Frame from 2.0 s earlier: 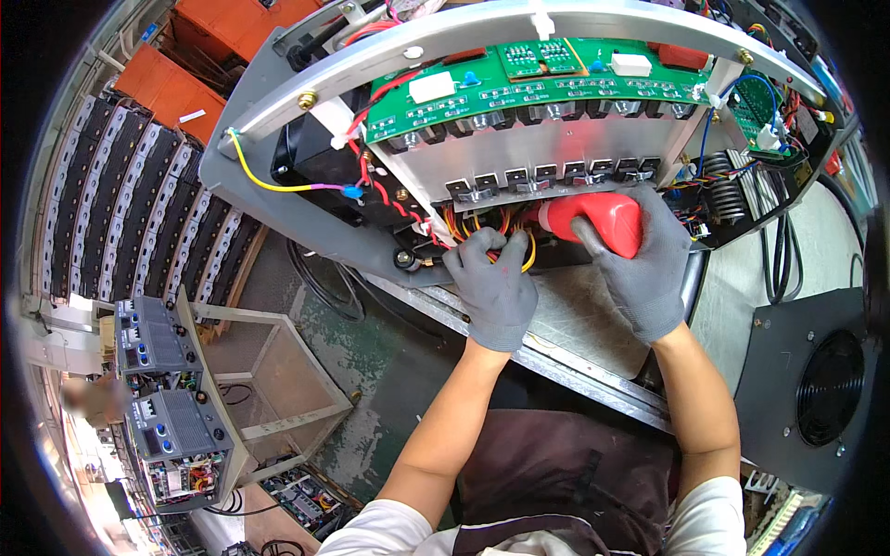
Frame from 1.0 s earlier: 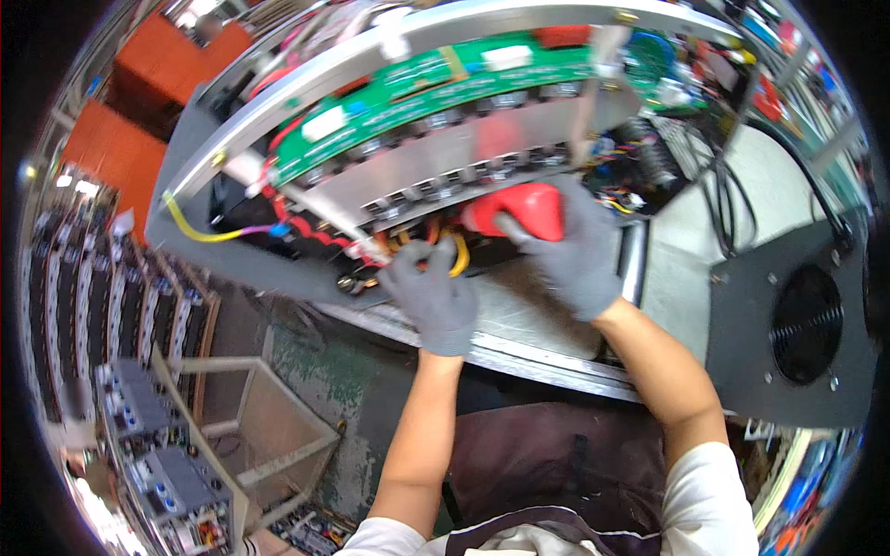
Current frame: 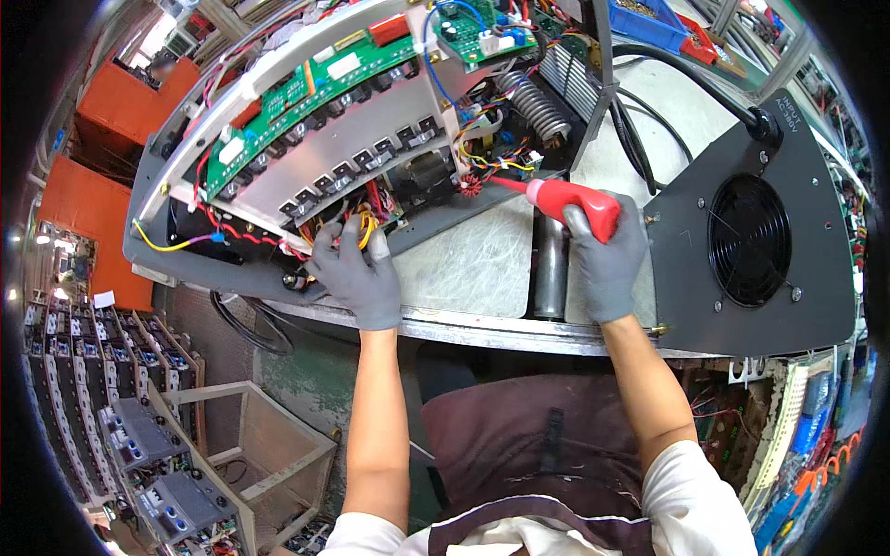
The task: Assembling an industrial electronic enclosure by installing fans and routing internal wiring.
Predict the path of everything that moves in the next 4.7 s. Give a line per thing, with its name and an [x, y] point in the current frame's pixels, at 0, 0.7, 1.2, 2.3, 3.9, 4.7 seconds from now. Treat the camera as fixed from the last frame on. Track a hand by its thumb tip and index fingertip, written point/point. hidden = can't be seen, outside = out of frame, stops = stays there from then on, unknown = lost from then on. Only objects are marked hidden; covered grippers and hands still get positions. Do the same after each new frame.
red glue squeeze bottle: [573, 206] [536, 202] [544, 204] [565, 152] [627, 185] [618, 176]
right hand: [568, 207]/[590, 198] [531, 205]/[555, 202] [537, 208]/[562, 202] [561, 148]/[585, 142] [627, 177]/[644, 174] [611, 169]/[636, 168]

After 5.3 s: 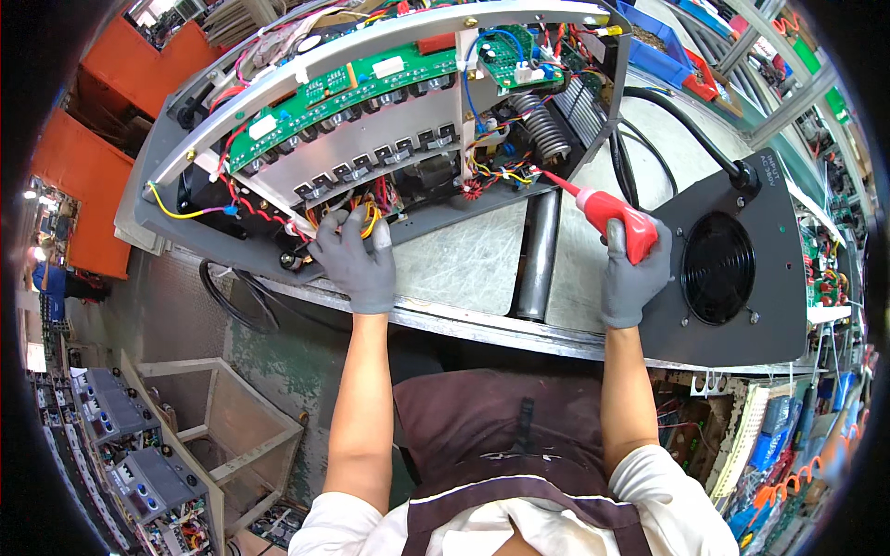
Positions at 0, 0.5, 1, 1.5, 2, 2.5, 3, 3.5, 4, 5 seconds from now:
red glue squeeze bottle: [615, 221] [593, 221] [579, 213] [610, 211] [607, 194] [558, 225] [546, 226] [525, 226] [573, 227] [553, 188]
open electronic enclosure with green circuit boards: [382, 128] [382, 128] [382, 128] [382, 128] [382, 128] [382, 128] [382, 128] [382, 128] [420, 176] [326, 130]
left hand: [383, 222]/[359, 208] [387, 220]/[364, 206] [388, 217]/[364, 204] [384, 211]/[363, 199] [382, 210]/[362, 204] [383, 210]/[360, 203] [384, 211]/[360, 203] [386, 211]/[361, 202] [382, 204]/[359, 191] [315, 216]/[298, 210]
right hand: [609, 219]/[632, 215] [586, 225]/[610, 212] [585, 224]/[589, 205] [612, 210]/[626, 205] [614, 196]/[618, 190] [553, 231]/[573, 218] [547, 233]/[550, 214] [539, 232]/[523, 216] [568, 229]/[588, 218] [555, 186]/[563, 193]

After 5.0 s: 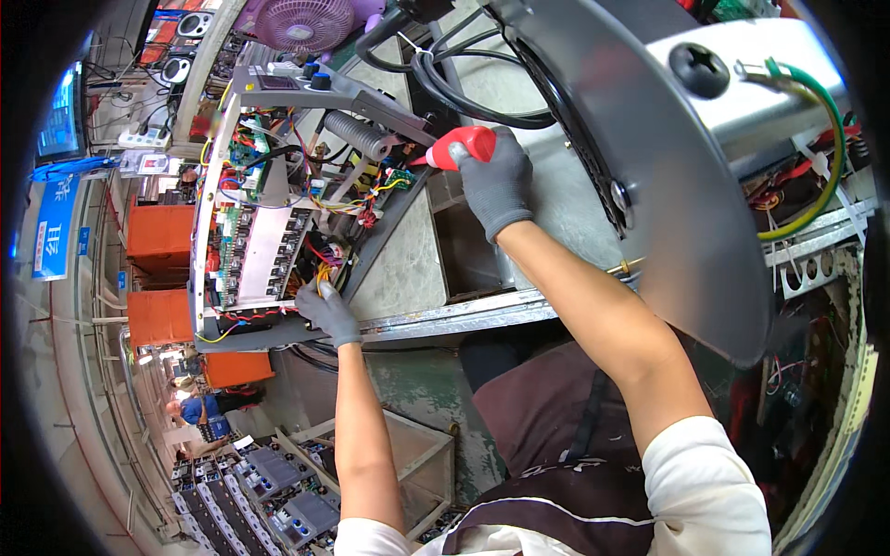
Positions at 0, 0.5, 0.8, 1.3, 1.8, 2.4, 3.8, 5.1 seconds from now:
red glue squeeze bottle: [460, 147] [466, 144] [464, 147] [488, 149] [389, 195] [382, 187] [423, 160] [303, 234]
left hand: [324, 283]/[314, 283] [327, 278]/[317, 280] [327, 276]/[317, 278] [336, 270]/[323, 273] [346, 269]/[329, 270] [344, 269]/[330, 270] [336, 216]/[320, 187] [196, 280]/[193, 276]
right hand: [455, 146]/[479, 141] [462, 139]/[486, 132] [459, 148]/[481, 144] [479, 150]/[500, 145] [401, 204]/[386, 179] [395, 196]/[381, 172] [422, 156]/[438, 130] [339, 232]/[282, 235]

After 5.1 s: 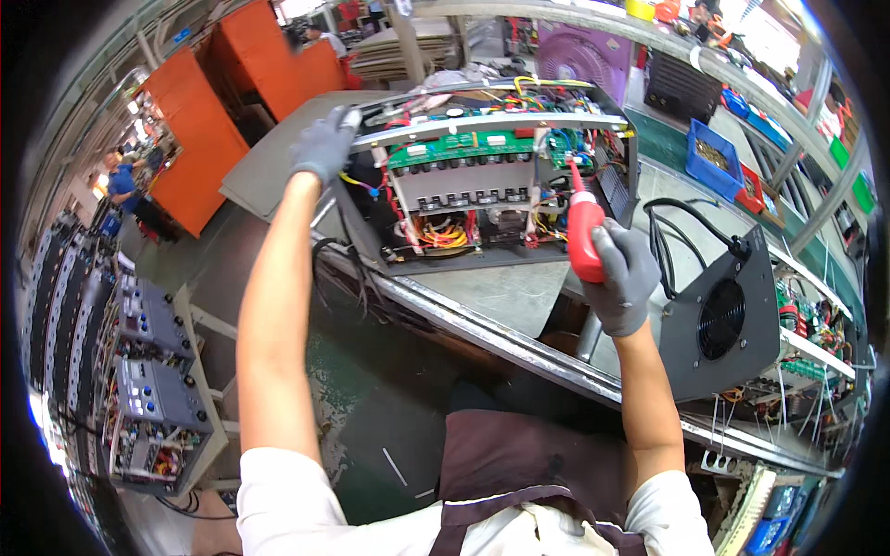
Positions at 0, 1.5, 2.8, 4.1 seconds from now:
red glue squeeze bottle: [585, 235] [649, 199] [669, 197] [472, 113]
left hand: [354, 116]/[339, 108] [328, 156]/[318, 133] [335, 152]/[323, 134] [378, 145]/[397, 142]
right hand: [589, 254]/[597, 228] [641, 192]/[656, 203] [670, 188]/[678, 200] [460, 116]/[490, 103]

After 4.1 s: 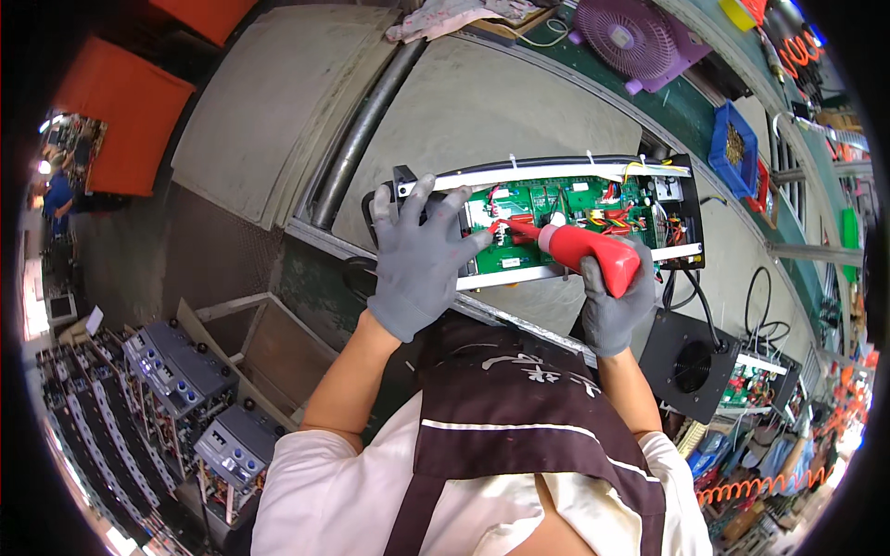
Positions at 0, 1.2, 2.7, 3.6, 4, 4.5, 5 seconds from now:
red glue squeeze bottle: [590, 254] [586, 272] [638, 276] [699, 269] [675, 241] [684, 243] [725, 249]
left hand: [461, 246]/[482, 237] [449, 252]/[471, 236] [464, 246]/[455, 206] [461, 244]/[450, 206] stops
right hand: [578, 256]/[610, 241] [571, 276]/[602, 256] [616, 280]/[657, 259] [694, 271]/[712, 262] [666, 238]/[692, 232] [674, 237]/[698, 235] [735, 245]/[738, 243]

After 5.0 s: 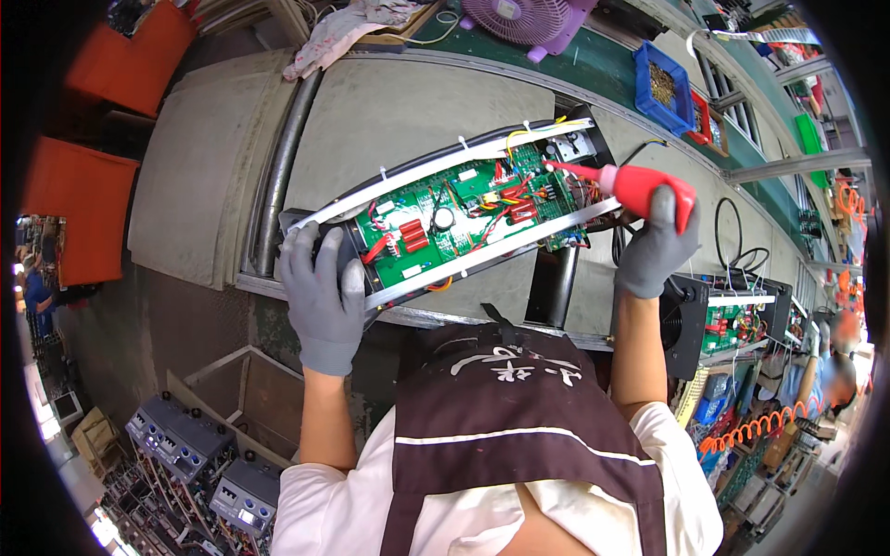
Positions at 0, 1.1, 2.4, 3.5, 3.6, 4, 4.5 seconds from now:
red glue squeeze bottle: [648, 192] [614, 171] [632, 190] [640, 160] [642, 161] stops
left hand: [356, 264]/[335, 232] [349, 263]/[328, 233] [333, 268]/[312, 238] [325, 279]/[311, 249] stops
right hand: [657, 185]/[664, 181] [611, 162]/[625, 160] [634, 180]/[642, 170] [639, 148]/[650, 144] [643, 149]/[652, 145] stops

